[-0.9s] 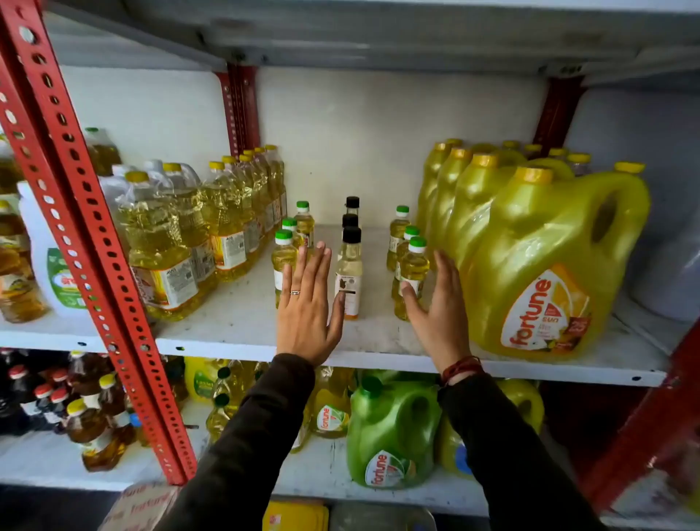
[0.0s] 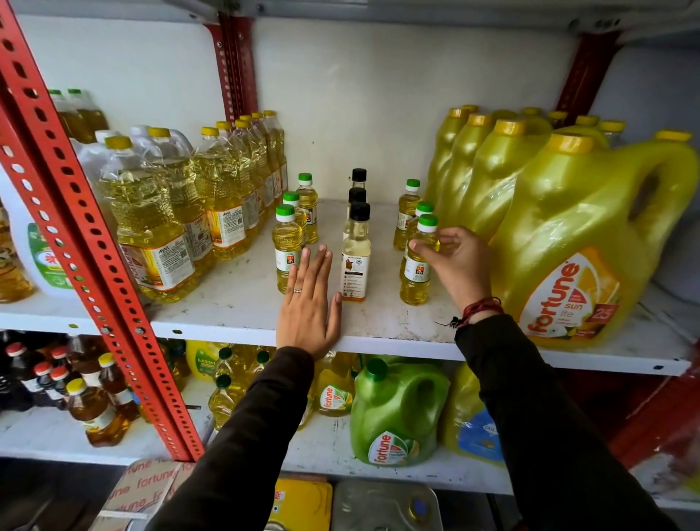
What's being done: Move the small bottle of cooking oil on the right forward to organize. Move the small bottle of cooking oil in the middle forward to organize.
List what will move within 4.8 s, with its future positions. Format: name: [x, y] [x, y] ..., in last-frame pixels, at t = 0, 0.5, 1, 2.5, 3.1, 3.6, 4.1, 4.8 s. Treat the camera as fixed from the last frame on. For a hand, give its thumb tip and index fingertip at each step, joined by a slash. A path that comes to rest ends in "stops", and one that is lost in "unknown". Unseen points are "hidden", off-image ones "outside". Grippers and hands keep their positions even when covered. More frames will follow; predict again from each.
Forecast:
small green-capped oil bottle: [419, 263] [420, 264] [421, 263] [436, 293] [439, 284] stops
small black-capped oil bottle: [355, 255] [355, 255] [355, 255] [355, 255] [355, 255] [351, 256] [351, 255] [352, 275]
right hand: [411, 243]/[432, 235] [412, 247]/[433, 235] [408, 249]/[430, 236] [417, 278]/[447, 261] [359, 235]/[381, 219] [342, 241]/[363, 235] [343, 236]/[351, 237] [346, 249]/[359, 256]

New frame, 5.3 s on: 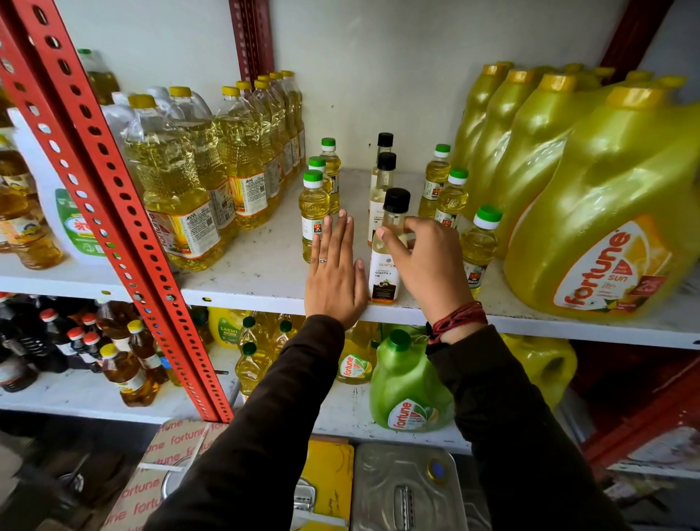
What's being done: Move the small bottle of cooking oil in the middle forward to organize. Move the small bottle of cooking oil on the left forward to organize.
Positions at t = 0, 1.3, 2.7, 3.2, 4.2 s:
small green-capped oil bottle: [314, 216] [308, 218] [298, 223] [285, 242] [284, 245]
left hand: [359, 259]/[345, 218] [268, 260]/[260, 220] [269, 260]/[260, 223] [268, 261]/[259, 222] [262, 257]/[256, 221]
right hand: [381, 222]/[392, 230] [303, 196]/[314, 188] [288, 206]/[306, 195] [272, 223]/[297, 212] [274, 216]/[312, 194]

